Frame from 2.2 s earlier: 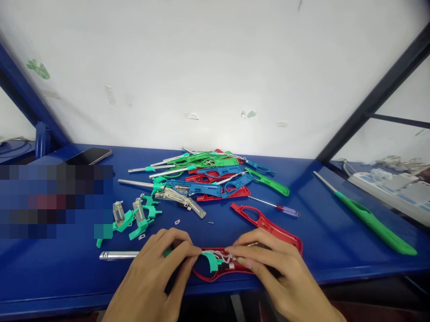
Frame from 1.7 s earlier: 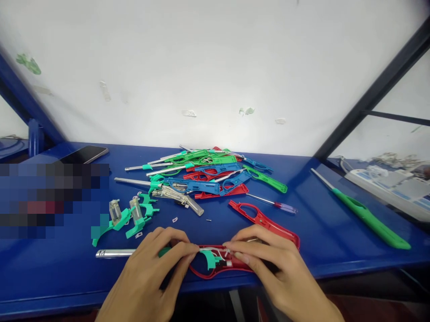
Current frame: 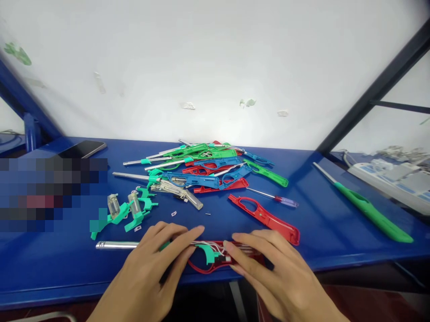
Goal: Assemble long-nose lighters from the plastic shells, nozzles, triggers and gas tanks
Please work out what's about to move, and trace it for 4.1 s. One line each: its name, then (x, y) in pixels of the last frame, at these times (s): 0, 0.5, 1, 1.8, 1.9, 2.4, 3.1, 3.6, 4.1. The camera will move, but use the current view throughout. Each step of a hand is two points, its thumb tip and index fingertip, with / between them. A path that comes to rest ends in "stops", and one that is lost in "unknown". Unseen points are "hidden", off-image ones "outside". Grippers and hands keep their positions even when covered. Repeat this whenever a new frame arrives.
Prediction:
red lighter body with metal nozzle and green trigger: (210, 253) (207, 248) (205, 246) (206, 246) (206, 246) (203, 247) stops
red plastic shell cover: (265, 217) (265, 217) (265, 217) (262, 217) (266, 212) (292, 209) (224, 246) stops
left hand: (190, 245)/(205, 227) (164, 251)/(170, 233) (164, 250)/(174, 237) (161, 251)/(168, 237) (161, 249)/(169, 235) (160, 250)/(170, 236) (169, 252)/(171, 233) (161, 251)/(176, 233) (172, 246)/(194, 234)
right hand: (245, 261)/(226, 247) (243, 251)/(228, 247) (237, 254)/(235, 254) (275, 227)/(265, 215) (284, 224)/(272, 216) (289, 211)/(289, 211) (226, 253)/(228, 229) stops

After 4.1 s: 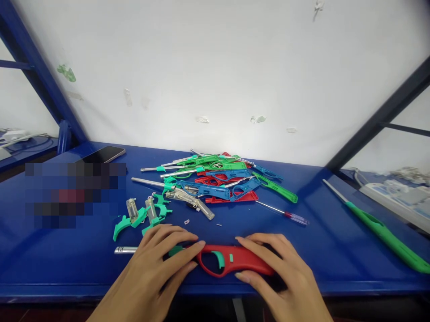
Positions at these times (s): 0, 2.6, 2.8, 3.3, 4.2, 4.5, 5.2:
red lighter body with metal nozzle and green trigger: (217, 259) (224, 263) (224, 264) (222, 271) (221, 264) (221, 263) (221, 259)
red plastic shell cover: (236, 259) (246, 256) (244, 258) (238, 263) (239, 262) (240, 260) (247, 249)
right hand: (239, 265)/(237, 239) (246, 262)/(241, 255) (247, 264)/(237, 251) (247, 277)/(239, 257) (237, 270)/(234, 249) (239, 267)/(236, 248) (250, 256)/(244, 242)

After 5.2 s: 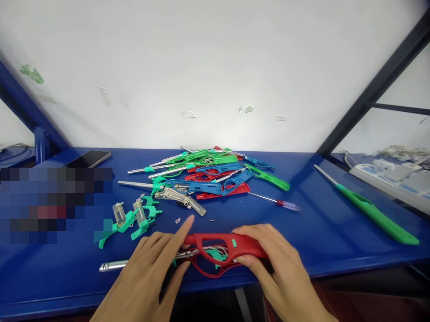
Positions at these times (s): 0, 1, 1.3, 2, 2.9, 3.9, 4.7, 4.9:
red plastic shell cover: (237, 245) (237, 240) (236, 238) (237, 238) (248, 235) (239, 252) (232, 256) (232, 255)
left hand: (179, 260)/(192, 224) (192, 259)/(211, 249) (194, 256)/(211, 249) (194, 255)/(212, 249) (194, 255)/(210, 252) (181, 251)/(181, 228) (184, 250)/(194, 249) (187, 248)/(195, 250)
right hand: (240, 251)/(236, 237) (237, 246)/(235, 231) (237, 246)/(235, 230) (238, 246)/(236, 230) (251, 239)/(245, 228) (240, 259)/(237, 243) (232, 264)/(230, 243) (233, 263)/(231, 243)

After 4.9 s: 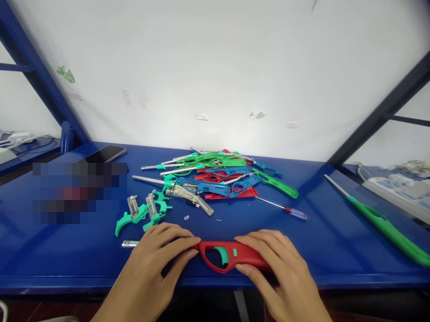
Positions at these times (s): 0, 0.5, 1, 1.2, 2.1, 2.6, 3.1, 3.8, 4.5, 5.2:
red lighter body with metal nozzle and green trigger: (220, 256) (221, 256) (220, 253) (218, 246) (214, 253) (221, 252) (228, 251) (224, 252) (250, 229) (271, 210)
red plastic shell cover: (239, 253) (237, 254) (237, 251) (235, 253) (230, 257) (235, 256) (246, 253) (241, 255) (262, 240) (280, 228)
left hand: (197, 242)/(203, 245) (196, 237)/(203, 247) (189, 238)/(202, 234) (180, 246)/(203, 233) (182, 249)/(205, 243) (193, 241)/(211, 250) (184, 235)/(221, 235) (179, 234)/(211, 234) (195, 234)/(226, 228) (206, 256)/(226, 251)
right hand: (240, 261)/(238, 242) (247, 258)/(234, 240) (243, 250)/(231, 234) (238, 250)/(229, 234) (243, 258)/(233, 250) (252, 256)/(237, 246) (240, 256)/(245, 237) (246, 255)/(242, 237) unknown

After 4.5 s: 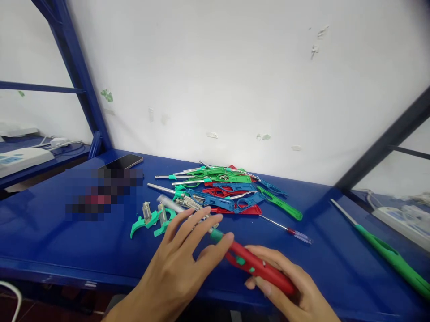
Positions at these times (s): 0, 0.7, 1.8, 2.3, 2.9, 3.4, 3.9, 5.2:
red lighter body with metal nozzle and green trigger: (253, 246) (275, 229) (260, 226) (250, 246) (246, 268) stops
red plastic shell cover: (265, 259) (283, 249) (267, 240) (264, 263) (257, 276) (260, 278) (260, 278) hidden
screwdriver with purple and red handle: (290, 231) (290, 231) (290, 231) (290, 231) (290, 231) (292, 231) (311, 225) (375, 263)
small metal screw: (223, 233) (223, 233) (223, 233) (223, 233) (223, 233) hidden hidden (306, 261)
left hand: (203, 242)/(231, 240) (210, 269)/(229, 265) (208, 271)/(228, 266) (213, 270)/(233, 271) (212, 266)/(226, 266) (205, 237)/(222, 235) (205, 229)/(217, 235) (289, 256)/(305, 269)

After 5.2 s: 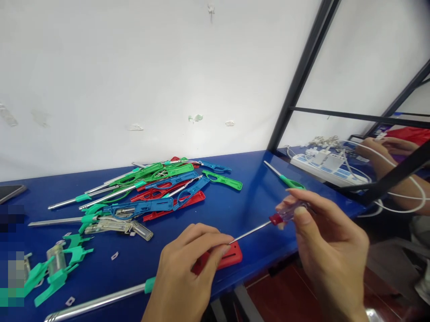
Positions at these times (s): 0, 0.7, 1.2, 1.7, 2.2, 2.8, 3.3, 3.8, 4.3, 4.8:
red lighter body with metal nozzle and green trigger: (199, 266) (199, 266) (173, 272) (172, 271) (174, 266) (169, 275) (171, 274) (175, 272) stops
screwdriver with purple and red handle: (275, 219) (278, 223) (279, 225) (258, 221) (258, 222) (248, 218) (225, 225) (215, 221) (211, 230) (223, 228)
left hand: (221, 241)/(235, 248) (221, 241)/(237, 246) (229, 240)/(249, 234) (228, 236)/(247, 230) (231, 235)/(243, 245) (228, 259)/(242, 232) (230, 252)/(241, 249) (230, 256)/(236, 247) (230, 257)/(234, 249) (231, 257)/(237, 235)
right hand: (289, 207)/(290, 193) (293, 212)/(296, 197) (291, 216)/(297, 205) (261, 211)/(258, 198) (259, 212)/(258, 199) (248, 209)/(252, 199) (232, 216)/(229, 212) (234, 215)/(225, 204) (236, 218)/(219, 205) (244, 209)/(234, 204)

